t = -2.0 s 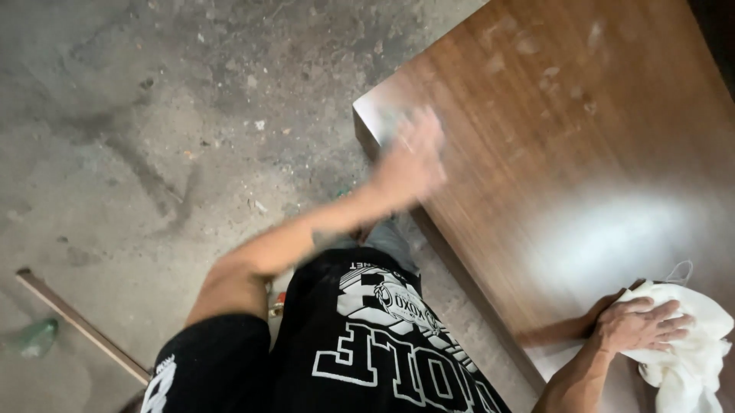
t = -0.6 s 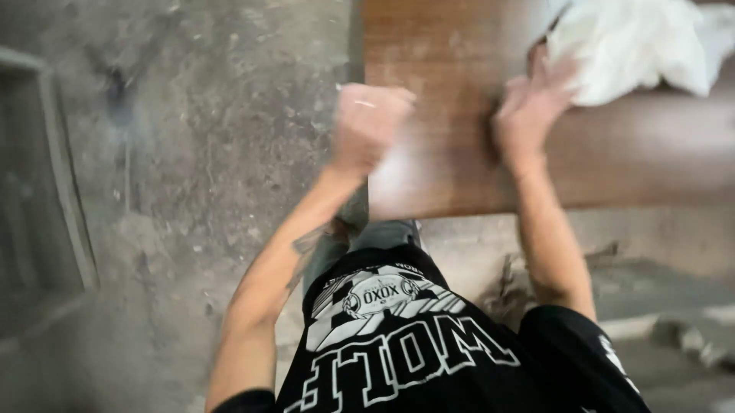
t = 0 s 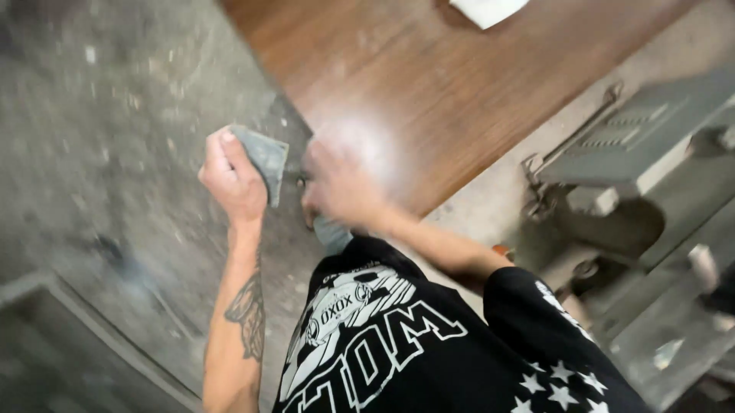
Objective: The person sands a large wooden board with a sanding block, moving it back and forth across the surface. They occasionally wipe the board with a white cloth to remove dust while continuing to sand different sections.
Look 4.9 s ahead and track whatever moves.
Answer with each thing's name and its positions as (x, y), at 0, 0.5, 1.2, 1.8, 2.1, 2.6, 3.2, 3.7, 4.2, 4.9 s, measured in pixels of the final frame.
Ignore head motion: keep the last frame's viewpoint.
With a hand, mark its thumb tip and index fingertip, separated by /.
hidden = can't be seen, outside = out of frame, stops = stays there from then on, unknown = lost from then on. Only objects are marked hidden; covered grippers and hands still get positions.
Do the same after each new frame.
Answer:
grey sanding block: (260, 161) (265, 107) (48, 23) (243, 7) (373, 40) (392, 117) (388, 131) (398, 113) (334, 41) (298, 55)
white cloth: (489, 8) (489, 8) (489, 8) (489, 8) (489, 8) outside outside stops
left hand: (223, 134)/(237, 134) (235, 86)/(244, 84) (35, 10)/(76, 9) outside/(210, 19) outside outside outside (264, 126)/(294, 86) outside outside
right hand: (304, 188)/(305, 175) (255, 118)/(253, 71) (29, 41)/outside outside (375, 48)/(381, 26) (402, 124)/(406, 130) (398, 136)/(402, 144) (412, 121)/(424, 119) (339, 77)/(337, 34) (260, 64)/(273, 31)

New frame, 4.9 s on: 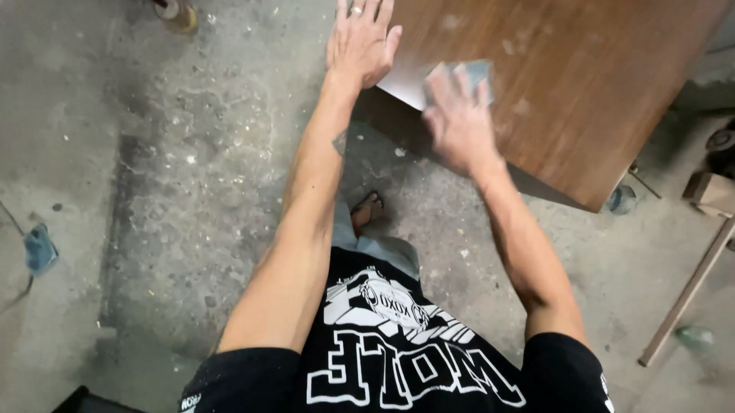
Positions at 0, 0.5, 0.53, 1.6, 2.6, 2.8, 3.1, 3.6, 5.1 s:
grey sanding block: (463, 85) (453, 74) (440, 83) (409, 36) outside outside outside outside outside
left hand: (399, 29)/outside (398, 26)/outside (397, 25)/outside (289, 7)/outside (233, 129)/(238, 128) (242, 143)/(244, 141) (250, 141)/(255, 145) (262, 32)/(281, 30) outside
right hand: (427, 110)/(431, 75) (415, 105)/(417, 80) (405, 116)/(407, 84) (375, 77)/(375, 45) (359, 9)/outside outside outside outside outside

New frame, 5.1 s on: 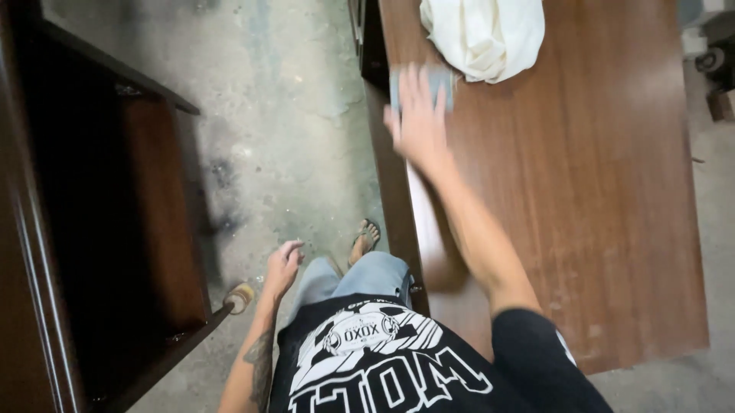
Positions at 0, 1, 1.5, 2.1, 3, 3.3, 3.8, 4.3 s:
grey sanding block: (421, 89) outside (397, 33) outside (493, 237) (481, 120) (492, 134) (502, 134)
white cloth: (485, 32) (485, 32) (512, 15) (640, 259) (631, 251) (632, 247) (633, 257) (636, 261)
left hand: (294, 253)/(304, 245) (325, 87)/(339, 83) (407, 78)/(419, 40) (454, 10)/outside (480, 276)/(516, 242) (480, 174)/(500, 130) (488, 172)/(514, 131) (490, 174)/(527, 125)
right hand: (388, 113)/(402, 74) outside outside (614, 258)/(637, 264) (628, 256)/(661, 258) (622, 254)/(661, 263) (625, 248)/(656, 261) (625, 252)/(658, 254)

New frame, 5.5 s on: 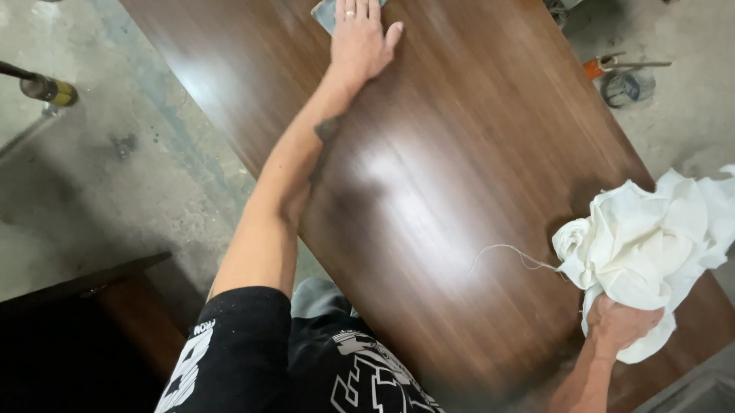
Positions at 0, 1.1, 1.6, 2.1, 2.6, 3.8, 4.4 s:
grey sanding block: (345, 9) (435, 67) (453, 62) (513, 41) (468, 7) (488, 320) (486, 337)
white cloth: (643, 252) (648, 246) (647, 249) (643, 249) (642, 244) (363, 152) (369, 165)
left hand: (407, 36)/outside (477, 113)/(465, 65) (491, 108)/(485, 63) (544, 82)/(544, 39) (525, 39)/(524, 20) (495, 361)/(512, 328) (444, 297)/(461, 269)
right hand: (618, 286)/(655, 280) (618, 284)/(667, 286) (620, 289)/(662, 285) (611, 281)/(664, 285) (605, 278)/(670, 290) (350, 181)/(391, 142) (453, 348)/(493, 334)

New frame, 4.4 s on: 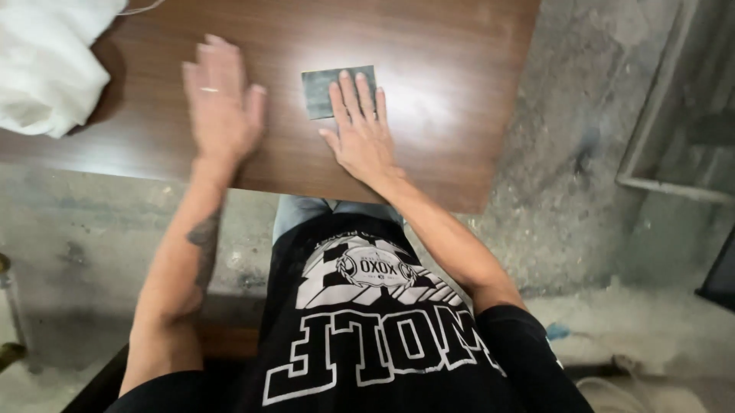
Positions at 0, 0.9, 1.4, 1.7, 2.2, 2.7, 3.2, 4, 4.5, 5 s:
grey sanding block: (339, 92) (403, 150) (431, 170) (387, 162) (467, 142) (485, 138) (366, 99) (365, 92) (335, 112) (267, 86)
left hand: (260, 91)/(235, 47) (159, 40)/outside outside outside outside outside outside outside outside outside
right hand: (326, 130)/(339, 83) (356, 157)/(387, 137) (390, 167)/(429, 161) (350, 158)/(396, 147) (421, 136)/(467, 131) (436, 124)/(487, 125) (318, 113)/(368, 83) (323, 113)/(343, 91) (294, 123)/(331, 98) (230, 108)/(257, 75)

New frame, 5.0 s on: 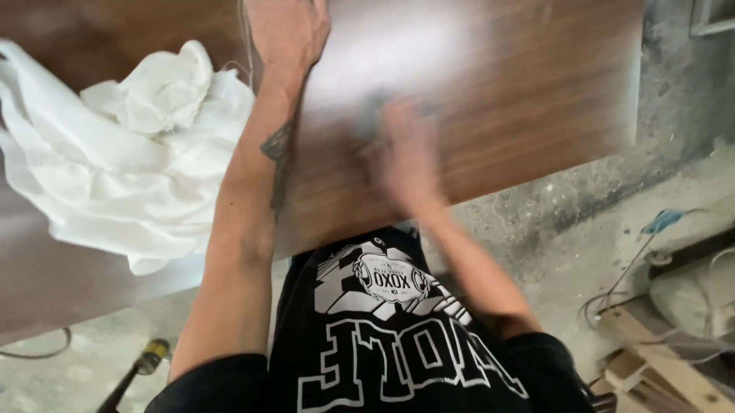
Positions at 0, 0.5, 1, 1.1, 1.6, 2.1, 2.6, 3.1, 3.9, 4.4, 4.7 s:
grey sanding block: (397, 112) (412, 93) (517, 35) (599, 2) outside (465, 8) outside outside (514, 9) (469, 19) outside
left hand: outside/(310, 16) outside outside outside outside outside outside outside (509, 60)/outside (499, 16)/outside outside
right hand: (370, 148)/(384, 107) (385, 120)/(405, 78) (474, 58)/(512, 23) (562, 7)/outside outside (434, 32)/outside outside outside (579, 60)/(620, 10) (680, 153)/(667, 139) (733, 87)/(716, 73)

